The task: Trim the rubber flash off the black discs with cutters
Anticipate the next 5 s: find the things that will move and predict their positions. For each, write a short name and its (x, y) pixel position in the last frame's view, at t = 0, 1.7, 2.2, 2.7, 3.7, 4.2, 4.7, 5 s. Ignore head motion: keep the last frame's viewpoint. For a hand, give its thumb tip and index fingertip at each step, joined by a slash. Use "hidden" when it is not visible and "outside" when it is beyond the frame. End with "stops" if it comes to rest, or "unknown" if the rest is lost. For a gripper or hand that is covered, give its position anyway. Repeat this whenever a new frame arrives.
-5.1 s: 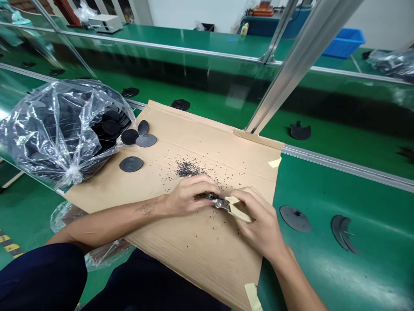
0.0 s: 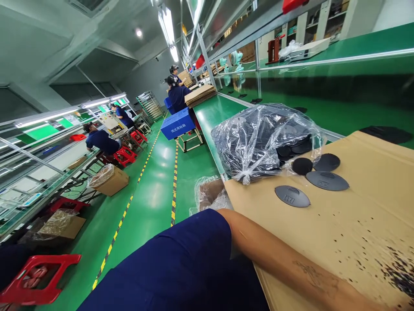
flat black oval disc: (327, 181) (327, 181) (327, 181) (327, 181) (327, 181) (327, 181) (327, 181) (333, 194)

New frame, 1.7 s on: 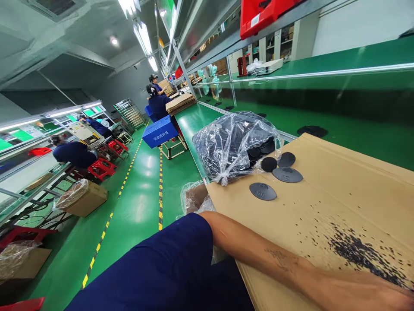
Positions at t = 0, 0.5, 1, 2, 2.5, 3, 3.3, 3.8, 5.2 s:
flat black oval disc: (287, 175) (287, 175) (287, 175) (287, 175) (287, 175) (287, 175) (291, 184) (331, 218) outside

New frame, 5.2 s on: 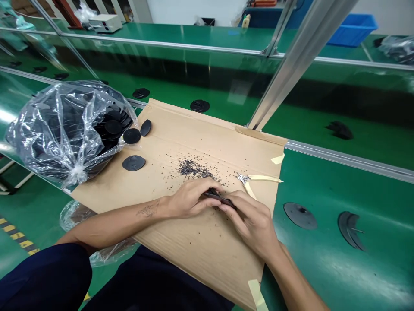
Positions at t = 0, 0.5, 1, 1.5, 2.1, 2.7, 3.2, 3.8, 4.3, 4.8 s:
cream-handled cutters: (251, 182) (251, 182) (251, 182) (251, 182) (249, 182) (252, 191) (233, 201) (234, 203) (238, 194) (224, 212)
curved black piece with stem: (221, 199) (219, 199) (214, 204) (212, 208) (208, 191) (210, 188) (208, 197) (207, 198) (206, 190) (214, 197)
flat black oval disc: (214, 194) (215, 196) (211, 202) (209, 207) hidden hidden hidden hidden hidden hidden
left hand: (222, 201)/(223, 192) (220, 202)/(220, 194) (216, 216)/(224, 196) (222, 214)/(218, 205) (218, 197)/(218, 188) (217, 188)/(216, 185) (220, 203)/(223, 191) (222, 206)/(225, 190) (218, 193)/(222, 180) (215, 193)/(224, 188)
right hand: (222, 204)/(217, 201) (223, 205)/(217, 201) (226, 207)/(214, 201) (224, 209)/(209, 198) (242, 186)/(249, 169) (239, 191)/(239, 178) (231, 200)/(226, 188) (234, 197)/(228, 191) (235, 191)/(233, 180) (229, 201)/(222, 200)

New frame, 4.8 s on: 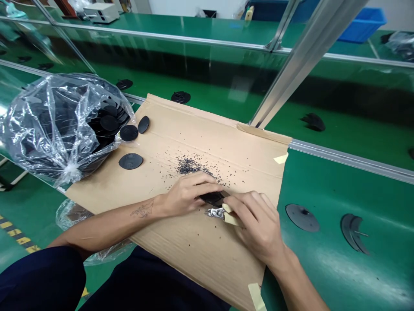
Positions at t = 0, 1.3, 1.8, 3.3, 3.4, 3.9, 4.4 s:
cream-handled cutters: (225, 214) (237, 204) (238, 203) (257, 184) (257, 185) (257, 191) (270, 183)
curved black piece with stem: (214, 198) (214, 206) (218, 204) (216, 153) (217, 130) (228, 112) (249, 120)
left hand: (215, 194)/(225, 188) (216, 203)/(226, 197) (218, 204)/(229, 193) (200, 137)/(212, 144) (206, 117)/(214, 125) (230, 107)/(226, 103) (239, 272)/(250, 269)
right hand: (231, 202)/(223, 201) (238, 195)/(230, 193) (244, 195)/(235, 194) (248, 182)/(253, 175) (248, 183)/(253, 176) (246, 187)/(253, 182) (262, 180)/(259, 170)

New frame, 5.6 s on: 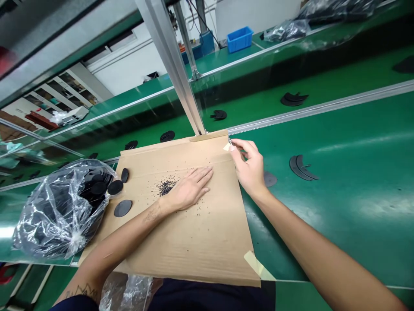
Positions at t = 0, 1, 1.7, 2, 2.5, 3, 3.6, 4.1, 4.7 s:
cream-handled cutters: (234, 145) (224, 153) (221, 156) (220, 156) (218, 156) stops
pile of black rubber trimmings: (169, 187) (172, 185) (185, 188) (184, 186) (178, 185) (169, 185) (173, 186) stops
left hand: (209, 187)/(214, 172) (210, 174)/(213, 163) (190, 175)/(194, 176) (190, 169)/(191, 170) (185, 192)/(193, 181) (204, 198)/(209, 184) (212, 252)/(219, 208) (225, 274)/(238, 230) (218, 254)/(230, 217)
right hand: (232, 144)/(226, 140) (220, 153)/(215, 150) (217, 156)/(213, 153) (217, 157)/(213, 154) (216, 157)/(213, 155) stops

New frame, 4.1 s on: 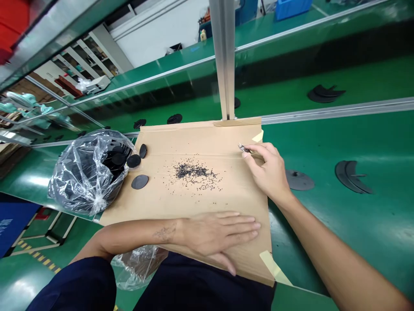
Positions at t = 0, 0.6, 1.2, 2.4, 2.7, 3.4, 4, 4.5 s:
left hand: (237, 270)/(257, 232) (232, 250)/(250, 216) (224, 207)/(241, 203) (244, 235)/(252, 197) (233, 214)/(237, 181) (240, 236)/(250, 202) (223, 228)/(239, 201) (214, 224)/(229, 195)

